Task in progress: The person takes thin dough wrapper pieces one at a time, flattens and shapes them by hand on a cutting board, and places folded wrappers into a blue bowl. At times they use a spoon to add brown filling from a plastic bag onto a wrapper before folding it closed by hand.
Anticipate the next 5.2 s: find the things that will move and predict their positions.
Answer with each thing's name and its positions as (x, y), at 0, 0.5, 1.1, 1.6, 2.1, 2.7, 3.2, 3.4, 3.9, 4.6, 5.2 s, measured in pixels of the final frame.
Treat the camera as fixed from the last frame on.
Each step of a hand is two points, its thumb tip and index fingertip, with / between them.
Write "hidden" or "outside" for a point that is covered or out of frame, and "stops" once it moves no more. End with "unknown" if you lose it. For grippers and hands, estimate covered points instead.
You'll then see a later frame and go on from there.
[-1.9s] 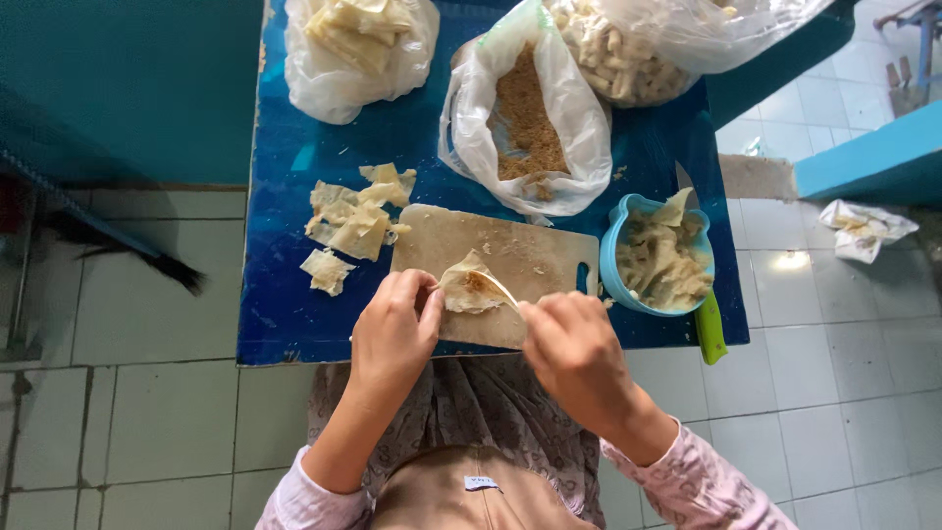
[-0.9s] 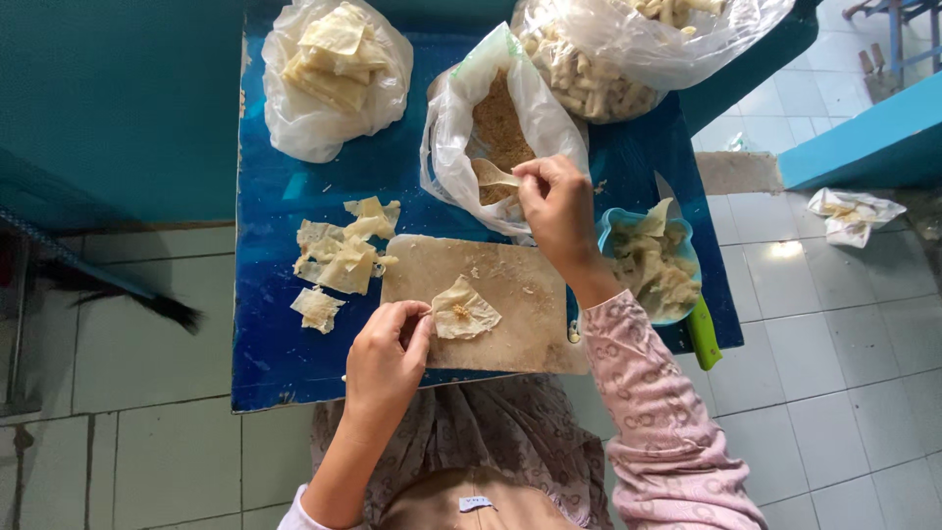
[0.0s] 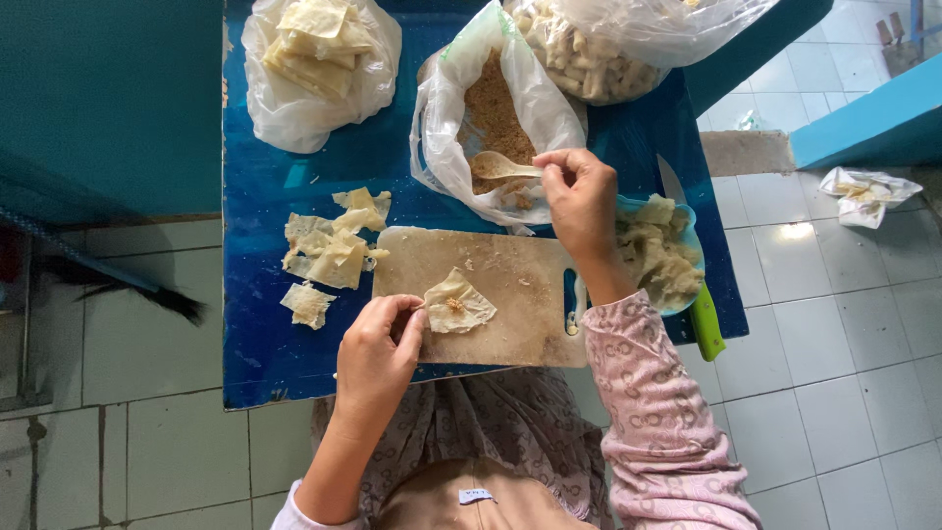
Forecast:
small pale plastic spoon: (503, 166) (511, 253) (469, 312) (485, 148) stops
left hand: (422, 313)/(419, 305) (424, 311)/(421, 301) (431, 307)/(428, 292) (449, 310)/(452, 299) (453, 312)/(444, 308) (441, 338)/(446, 309) (446, 312)/(442, 299) (431, 334)/(444, 307) (442, 318)/(436, 307) (427, 350)/(432, 301) (385, 320)/(392, 256)
right hand: (549, 165)/(539, 162) (574, 255)/(558, 249) (508, 372)/(488, 346) (509, 240)/(513, 225) (482, 299)/(483, 288) (486, 329)/(472, 305) (466, 322)/(464, 307) (460, 319)/(464, 308) (463, 319)/(466, 309) (474, 349)/(465, 304) (491, 326)/(458, 273)

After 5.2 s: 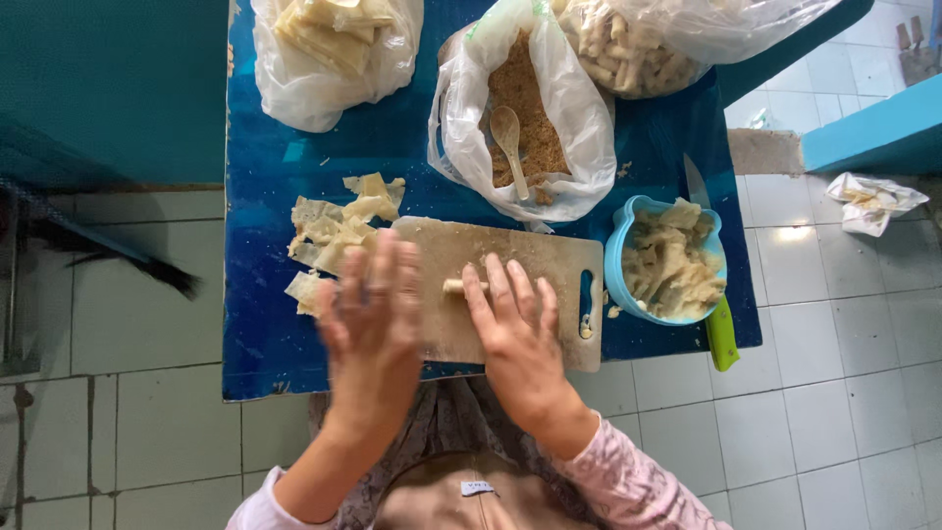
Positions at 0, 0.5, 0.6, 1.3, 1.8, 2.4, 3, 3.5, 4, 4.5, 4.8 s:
thin dough wrapper: (461, 286) (481, 223) hidden hidden hidden hidden hidden hidden hidden hidden hidden
thin dough wrapper: hidden hidden hidden hidden (310, 207) (310, 207) (362, 216) (440, 302) (454, 285) (463, 297) (466, 304)
thin dough wrapper: hidden hidden hidden hidden (379, 132) (358, 155) (353, 169) stops
left hand: (392, 314)/(404, 249) (261, 287)/(210, 241) (271, 282)/(215, 244) (288, 263)/(251, 225) (302, 254)/(265, 213) (297, 251)/(265, 213) (285, 251)/(261, 217) (421, 284)/(429, 269) (435, 276)/(442, 254) (397, 321)/(424, 291) (431, 311)/(407, 296)
right hand: (502, 324)/(471, 269) (503, 230)/(502, 218) (660, 79)/(676, 59) (359, 226)/(341, 216) (392, 119)/(374, 100) (384, 127)/(374, 123) (406, 187)/(394, 181) (458, 276)/(437, 244) (476, 281)/(475, 270) (584, 325)/(568, 307) (687, 334)/(684, 307)

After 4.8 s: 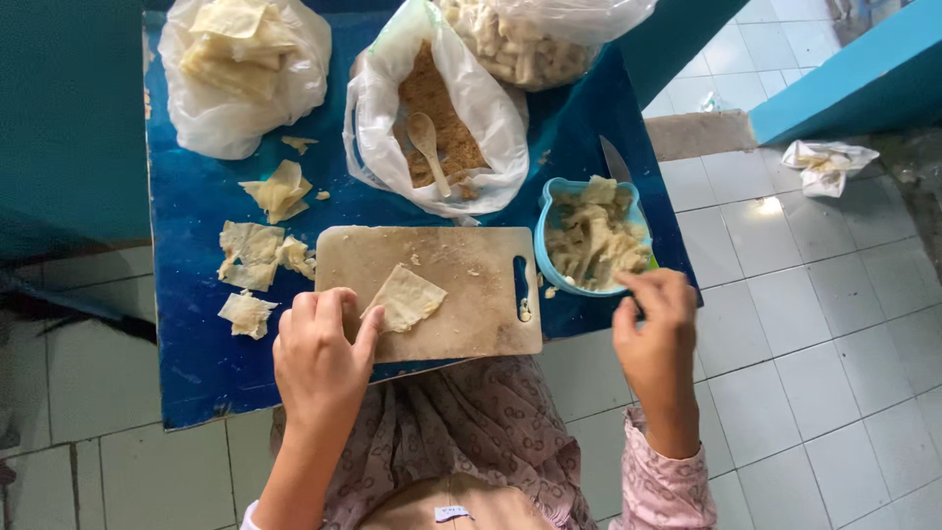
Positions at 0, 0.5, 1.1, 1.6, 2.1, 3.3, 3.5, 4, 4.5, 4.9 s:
small pale plastic spoon: (427, 147) (427, 147) (427, 147) (427, 147) (427, 147) (445, 116) (450, 117) (447, 116) (451, 223) (431, 292)
left hand: (375, 312)/(349, 300) (379, 304)/(368, 300) (386, 298)/(371, 297) (387, 296)/(372, 296) (389, 300)/(373, 302) (401, 306)/(381, 309) (396, 306)/(378, 306) (390, 305)/(376, 308) (384, 303)/(374, 306) (388, 297)/(382, 292)
right hand: (626, 299)/(618, 272) (574, 301)/(545, 273) (472, 306)/(423, 266) (474, 284)/(446, 252) (524, 295)/(518, 265) (498, 132)/(495, 128) (495, 132)/(491, 129) (493, 133)/(488, 128) (510, 236)/(502, 228) (484, 335)/(476, 318)

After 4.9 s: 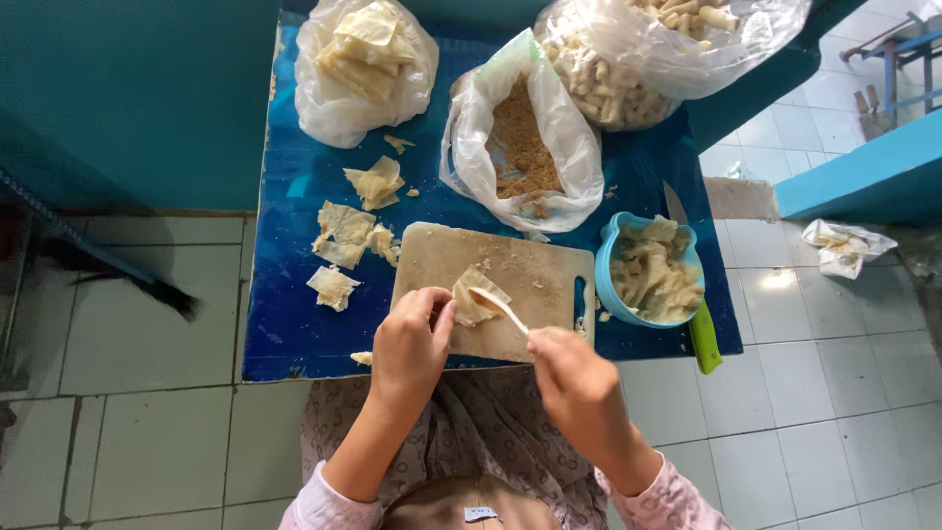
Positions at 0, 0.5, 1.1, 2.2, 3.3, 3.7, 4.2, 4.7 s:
small pale plastic spoon: (497, 305) (519, 272) (530, 173) stops
thin dough wrapper: (477, 297) (482, 294) (476, 300) (469, 292) (469, 290) (468, 318) (467, 303) hidden
left hand: (452, 304)/(446, 299) (462, 303)/(458, 300) (465, 316)/(462, 310) (461, 321)/(461, 308) (443, 322)/(454, 301) (448, 357)/(453, 323) (376, 298)/(381, 235) (304, 259)/(248, 221)
right hand: (540, 353)/(536, 335) (546, 323)/(549, 311) (495, 305)/(501, 303) (479, 315)/(484, 310) (479, 313)/(478, 302) (483, 355)/(478, 323) (505, 311)/(493, 264) (716, 47)/(731, 36)

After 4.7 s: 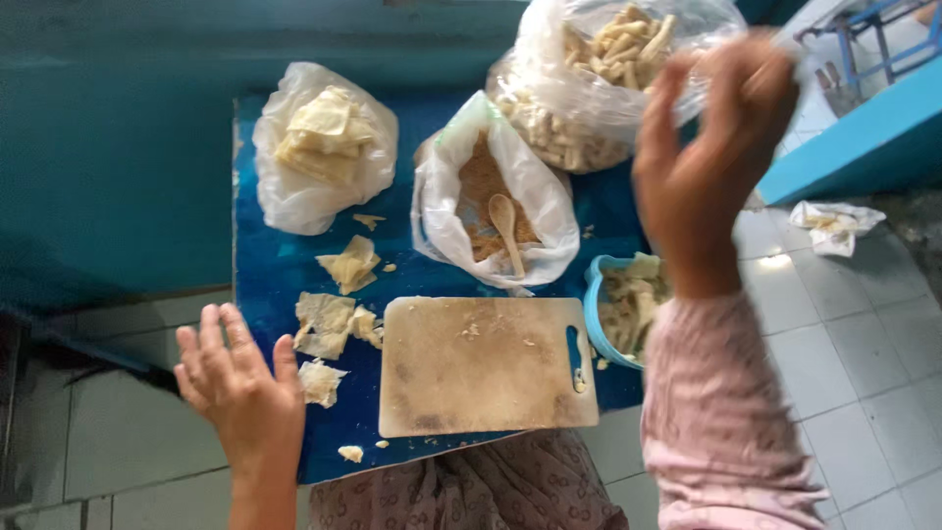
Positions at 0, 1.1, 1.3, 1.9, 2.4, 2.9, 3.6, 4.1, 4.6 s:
thin dough wrapper: (349, 264) (356, 233) (359, 230) (373, 234) (392, 310) (455, 357) (446, 359) (446, 359) hidden
small dough wrapper scrap: (319, 383) (319, 383) (319, 383) (319, 383) (319, 383) (319, 383) (319, 383) (309, 360) (374, 353)
left hand: (288, 339)/(226, 311) (328, 265)/(321, 234) (337, 254)/(334, 243) (325, 243)/(322, 252) (392, 313)/(417, 309) (434, 360)/(439, 352) (419, 384)/(407, 370) (277, 387)/(264, 374) (363, 364)/(362, 352)
right hand: (659, 89)/(671, 79) (370, 216)/(360, 206) (376, 222)/(365, 204) (393, 220)/(381, 214) (420, 341)/(408, 328) (475, 344)/(470, 340) (484, 341)/(479, 333) (326, 351)/(318, 347) (394, 343)/(391, 339)

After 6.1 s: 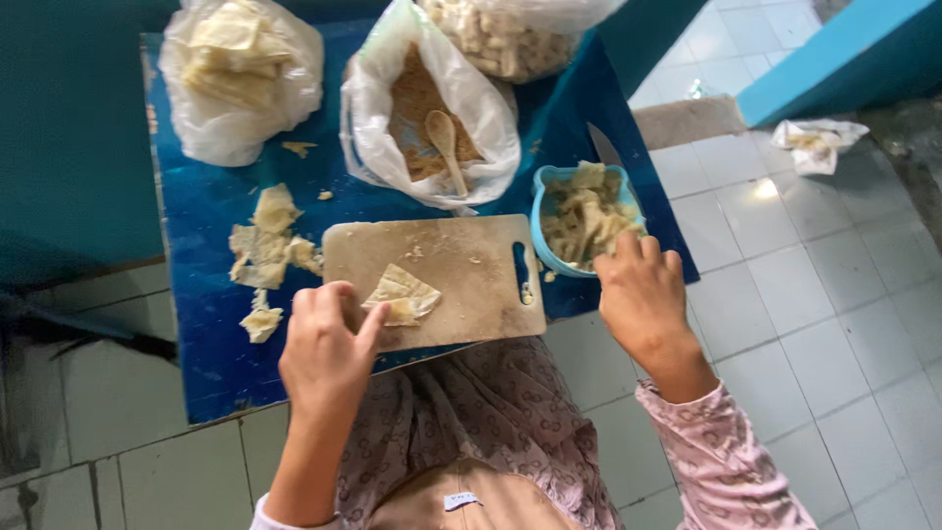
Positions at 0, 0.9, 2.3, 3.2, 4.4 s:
small pale plastic spoon: (445, 144) (445, 144) (445, 144) (416, 112) (403, 289)
left hand: (381, 308)/(346, 296) (395, 299)/(373, 311) (394, 296)/(374, 298) (390, 305)/(377, 304) (378, 289)/(377, 287)
right hand: (613, 278)/(606, 276) (450, 282)/(403, 253) (480, 209)/(488, 211) (451, 116)/(446, 115) (457, 336)/(439, 304)

